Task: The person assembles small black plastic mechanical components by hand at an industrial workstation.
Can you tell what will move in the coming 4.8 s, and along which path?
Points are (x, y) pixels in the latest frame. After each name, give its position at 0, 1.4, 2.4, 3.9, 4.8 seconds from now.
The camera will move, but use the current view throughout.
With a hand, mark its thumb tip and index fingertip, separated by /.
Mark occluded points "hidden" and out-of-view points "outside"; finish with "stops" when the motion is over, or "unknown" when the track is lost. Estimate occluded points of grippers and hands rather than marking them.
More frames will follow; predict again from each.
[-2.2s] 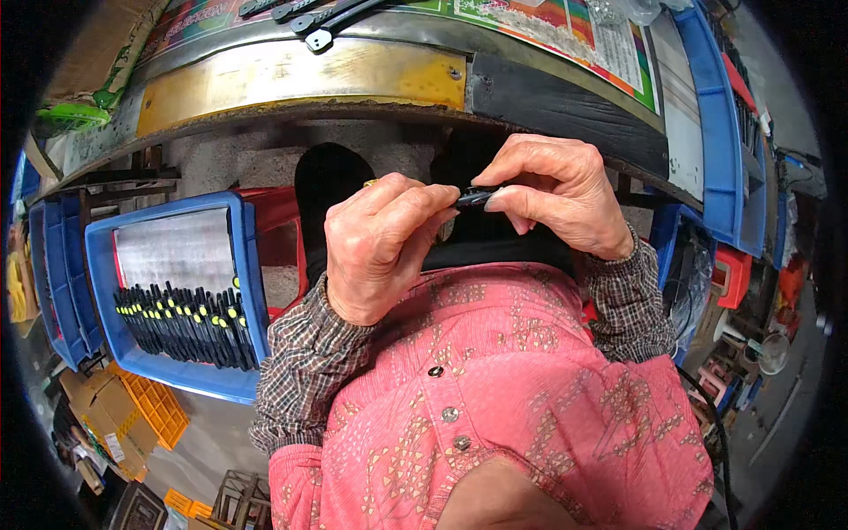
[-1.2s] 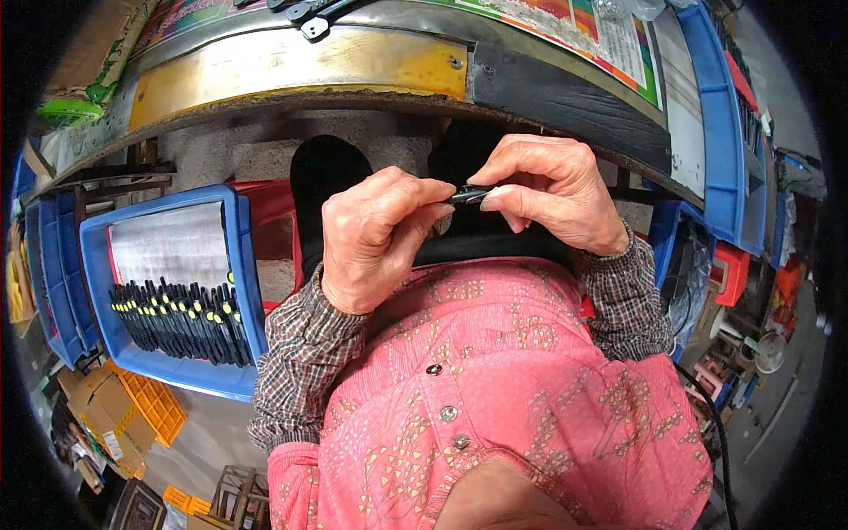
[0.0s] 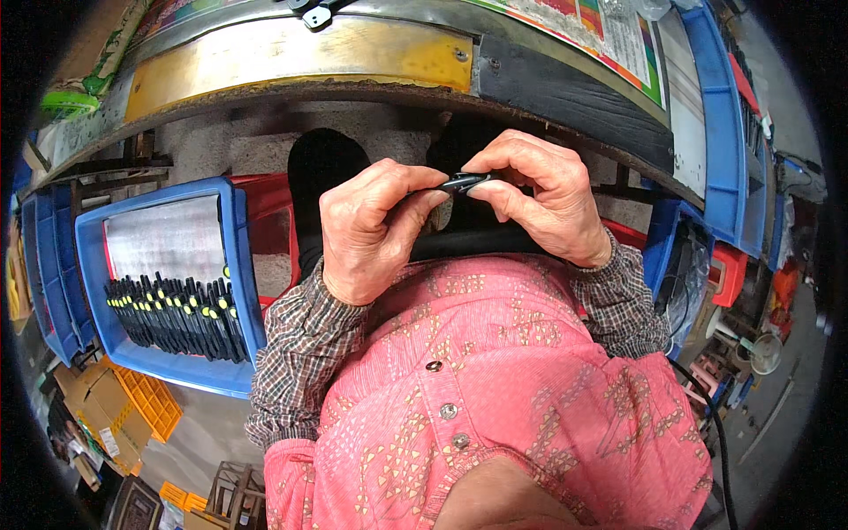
black plastic arm with fitted tip: (458, 183) (459, 194) (453, 195) outside outside
left hand: (435, 197)/(440, 179) (436, 208)/(443, 189) (434, 208)/(436, 190) outside outside
right hand: (475, 189)/(474, 173) (478, 200)/(468, 185) (475, 199)/(469, 189) (508, 45)/outside outside

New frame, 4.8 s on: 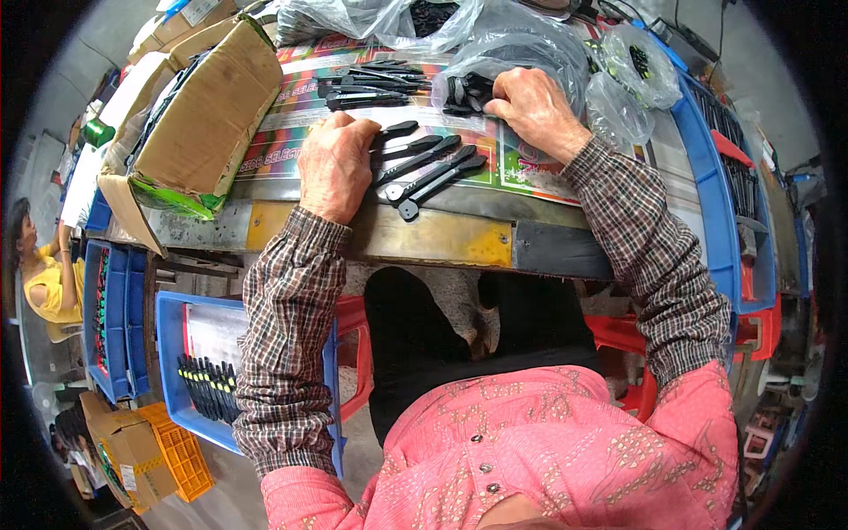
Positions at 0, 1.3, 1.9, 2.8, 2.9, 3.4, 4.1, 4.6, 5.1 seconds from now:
black plastic arm with fitted tip: (384, 134) (382, 151) (382, 151) (382, 151) (382, 151) (382, 151) (382, 151) (382, 151) hidden
long black plastic arm: hidden (371, 101) (438, 172) (502, 308) (503, 311) (510, 313) stops
small black plastic tip piece: hidden (520, 138) (539, 204) (540, 291) (537, 294) (531, 305) (527, 312) stops
left hand: (367, 135)/(370, 129) (366, 110)/(362, 101) (426, 190)/(431, 178) (493, 315)/(495, 301) (494, 323)/(501, 308) (497, 325)/(507, 311) stops
right hand: (491, 105)/(505, 98) (533, 137)/(524, 127) (544, 214)/(539, 197) (550, 293)/(542, 278) (542, 303)/(536, 287) (536, 311)/(532, 299) (534, 319)/(531, 306) (534, 322)/(531, 305) (531, 315)/(523, 303)

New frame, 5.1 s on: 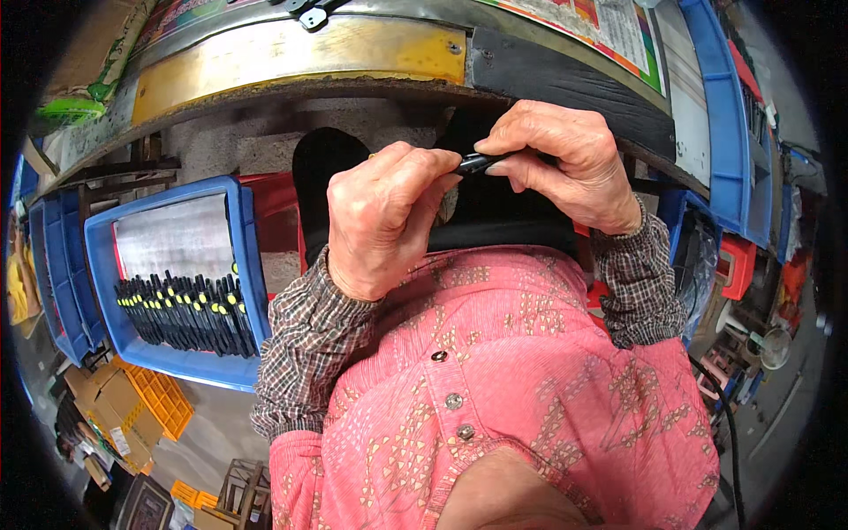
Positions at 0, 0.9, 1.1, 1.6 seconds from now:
long black plastic arm: (460, 167) (446, 166) (443, 168) (444, 174)
right hand: (497, 167)/(484, 146) (482, 169)/(476, 145) (478, 174)/(473, 148) (472, 176)/(470, 153)

